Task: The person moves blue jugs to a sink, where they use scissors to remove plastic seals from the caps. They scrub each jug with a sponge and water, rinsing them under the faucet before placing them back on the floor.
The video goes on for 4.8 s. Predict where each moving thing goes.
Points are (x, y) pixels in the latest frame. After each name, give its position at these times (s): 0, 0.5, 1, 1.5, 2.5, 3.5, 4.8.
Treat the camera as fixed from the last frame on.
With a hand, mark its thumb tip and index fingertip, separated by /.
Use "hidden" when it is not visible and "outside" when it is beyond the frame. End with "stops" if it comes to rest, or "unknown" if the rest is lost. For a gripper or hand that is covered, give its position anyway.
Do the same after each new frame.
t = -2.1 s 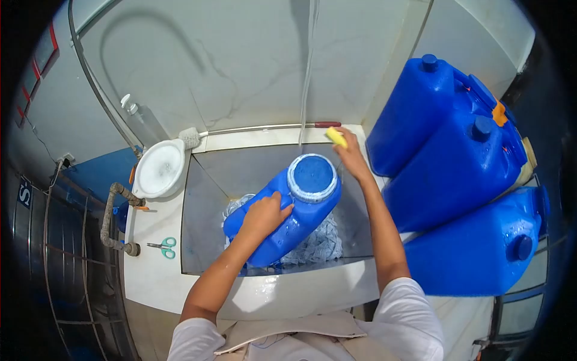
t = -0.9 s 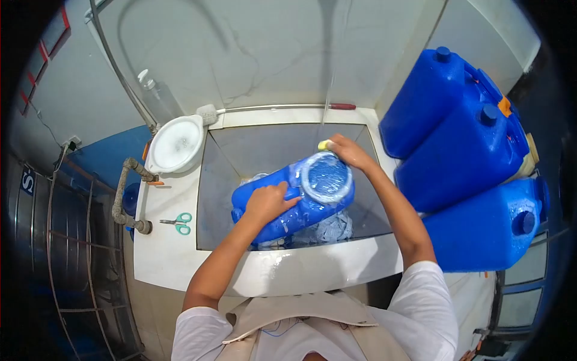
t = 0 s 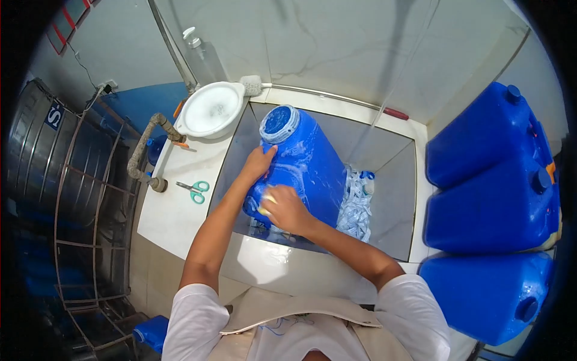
blue plastic jug: (299, 173) (286, 178) (287, 177) (302, 180) (312, 183) (308, 180) (317, 185)
yellow sponge: (266, 205) (310, 208) (321, 203) (328, 155) (331, 129) (318, 98) (318, 98)
left hand: (275, 144)/(267, 155) (253, 154)/(247, 166) (253, 154)/(248, 167) (288, 164)/(285, 155) (299, 173)/(294, 152) (294, 148)/(290, 141) (303, 161)/(291, 163)
right hand: (274, 216)/(268, 204) (306, 205)/(304, 195) (312, 197)/(321, 187) (337, 150)/(329, 155) (339, 130)/(333, 124) (352, 119)/(344, 120) (379, 106)/(373, 110)

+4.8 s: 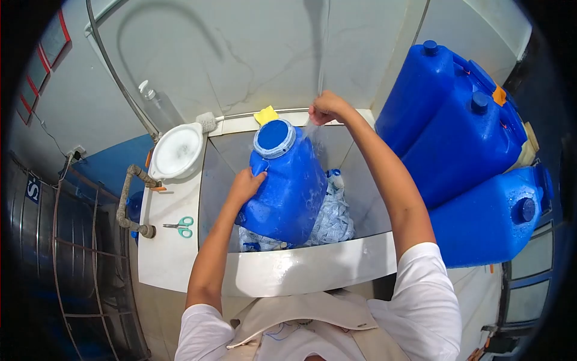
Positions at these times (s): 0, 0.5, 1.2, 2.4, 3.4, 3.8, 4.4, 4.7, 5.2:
blue plastic jug: (285, 190) (304, 177) (327, 196) (328, 209) (324, 211) stops
teal-handled scissors: (180, 227) (180, 227) (180, 227) (180, 227) (196, 244) (212, 240) (226, 232) (212, 220) (207, 211)
small blue cap: (258, 141) (258, 141) (295, 177) (260, 212) (178, 226) (203, 211) (209, 219) (208, 223) (206, 215)
left hand: (265, 171)/(256, 177) (305, 140)/(296, 132) (301, 179)/(303, 166) (269, 215)/(259, 212) (178, 227)/(177, 222) (203, 215)/(204, 206) (214, 223)/(213, 216) (216, 225)/(217, 219) (210, 217)/(208, 207)
right hand: (313, 105)/(309, 109) (312, 101)/(307, 105) (314, 154)/(321, 166) (311, 201)/(316, 204) (190, 243)/(200, 253) (208, 237)/(217, 253) (215, 235)/(225, 243) (216, 227)/(217, 216) (214, 216)/(213, 209)

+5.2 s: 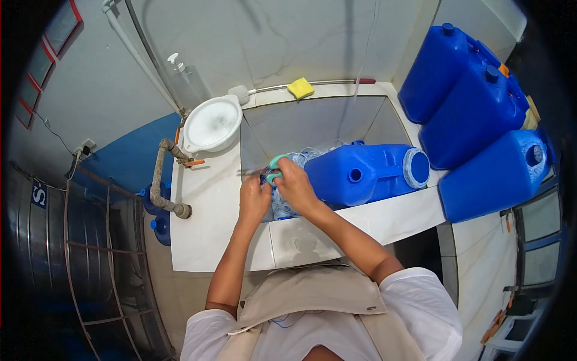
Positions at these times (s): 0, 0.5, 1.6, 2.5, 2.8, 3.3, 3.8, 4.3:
blue plastic jug: (365, 174) (365, 174) (365, 174) (364, 174) (347, 177) (317, 182) stops
teal-handled scissors: (269, 171) (280, 160) (271, 161) (420, 142) (402, 143) (332, 162) (356, 147) (337, 188)
small blue cap: (264, 178) (269, 169) hidden (231, 201) stops
left hand: (269, 179)/(265, 169) (273, 173)/(266, 165) (273, 173)/(272, 167) (226, 191)/(222, 187) (334, 159)/(333, 149) (323, 170)/(321, 159) (331, 183)/(312, 158) (318, 165)/(316, 160)
right hand: (277, 175)/(278, 166) (280, 166)/(282, 157) (283, 165)/(281, 155) (414, 139)/(415, 139) (400, 147)/(400, 144) (333, 167)/(337, 157) (348, 148)/(341, 154) (334, 183)/(331, 207)

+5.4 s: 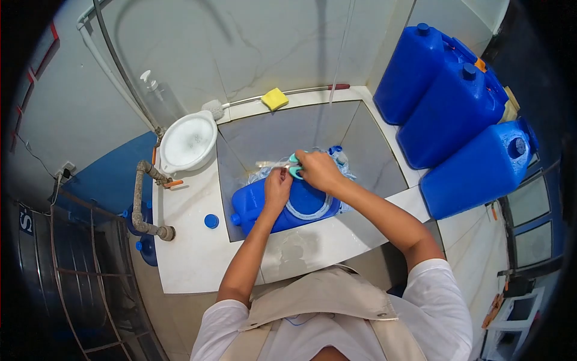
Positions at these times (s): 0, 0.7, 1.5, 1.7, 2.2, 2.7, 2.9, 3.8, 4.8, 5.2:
blue plastic jug: (284, 200) (284, 200) (284, 200) (284, 200) (288, 194) (295, 167) (294, 167) (285, 191) (304, 188) (300, 189)
yellow sponge: (275, 99) (275, 99) (275, 99) (275, 99) (272, 101) (311, 137) (306, 108) (311, 133) (316, 148) (312, 158)
teal-handled scissors: (288, 165) (357, 174) (289, 153) (224, 189) (193, 200) stops
large round blue lid: (308, 198) (308, 198) (308, 198) (308, 198) (308, 198) (308, 198) (308, 198) (302, 162) (307, 173) (206, 215)
white plastic seal ring: (307, 217) (301, 225) (277, 151) hidden hidden hidden hidden hidden hidden hidden
left hand: (290, 170)/(287, 170) (275, 202)/(271, 202) (286, 147)/(278, 146) (219, 182)/(212, 179) (270, 214)/(265, 199) (291, 148)/(276, 152) (293, 153)/(278, 157) (310, 188)/(302, 153) (327, 187)/(300, 153) (232, 213)/(200, 195)
right hand: (302, 168)/(302, 160) (356, 178)/(363, 171) (295, 159)/(302, 152) (274, 159)/(276, 156) (268, 104)/(269, 93) (311, 131)/(308, 124) (308, 111)/(305, 106) (312, 133)/(305, 130) (316, 152)/(315, 145) (314, 158)/(315, 143)

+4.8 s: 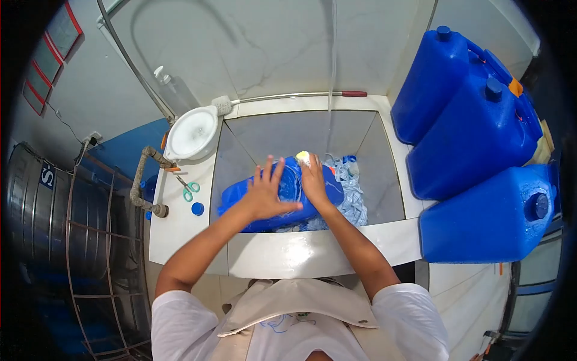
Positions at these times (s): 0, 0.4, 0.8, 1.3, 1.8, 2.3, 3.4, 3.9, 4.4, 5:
blue plastic jug: (281, 197) (271, 198) (279, 183) (312, 163) (320, 167) (311, 179) (291, 241) (296, 240) (295, 226) (292, 245)
yellow sponge: (304, 158) (289, 169) (295, 126) (340, 130) (321, 122) (327, 145) hidden hidden hidden hidden
large round blue lid: (284, 183) (194, 203) (190, 212) stops
left hand: (297, 202)/(277, 162) (213, 206)/(189, 184) (269, 184)/(259, 170) (315, 138)/(304, 140) (318, 146)/(310, 148) (307, 166)/(300, 158) (285, 295)/(288, 289) (295, 270)/(296, 264) (302, 243)/(305, 237) (285, 298)/(287, 295)
right hand: (300, 162)/(302, 155) (290, 169)/(296, 154) (296, 131)/(295, 127) (343, 132)/(348, 127) (323, 120)/(321, 120) (327, 140)/(328, 137) (318, 177)/(318, 174) (328, 181)/(326, 175) (359, 221)/(357, 210) (315, 206)/(317, 199)

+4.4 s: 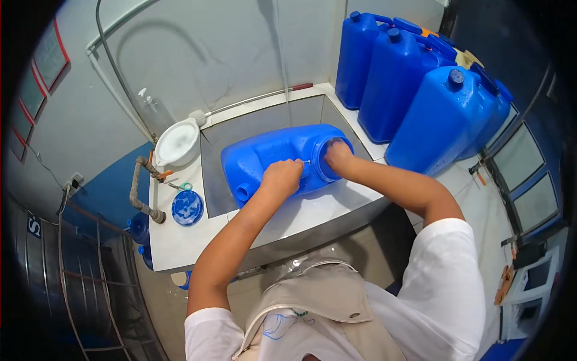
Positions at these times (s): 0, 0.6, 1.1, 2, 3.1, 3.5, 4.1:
blue plastic jug: (284, 162) (287, 166) (284, 161) (281, 160) (270, 159) stops
yellow sponge: hidden hidden hidden hidden (246, 117) (245, 129) (241, 132)
left hand: (294, 175)/(295, 171) (295, 219)/(296, 213) (296, 215)/(295, 209) (287, 184)/(286, 179) (283, 210)/(281, 211) stops
right hand: (334, 163)/(329, 157) (295, 173)/(295, 168) (295, 177)/(295, 173) (323, 181)/(321, 178) (250, 118)/(249, 118) (248, 122)/(248, 124) (245, 131)/(244, 131)

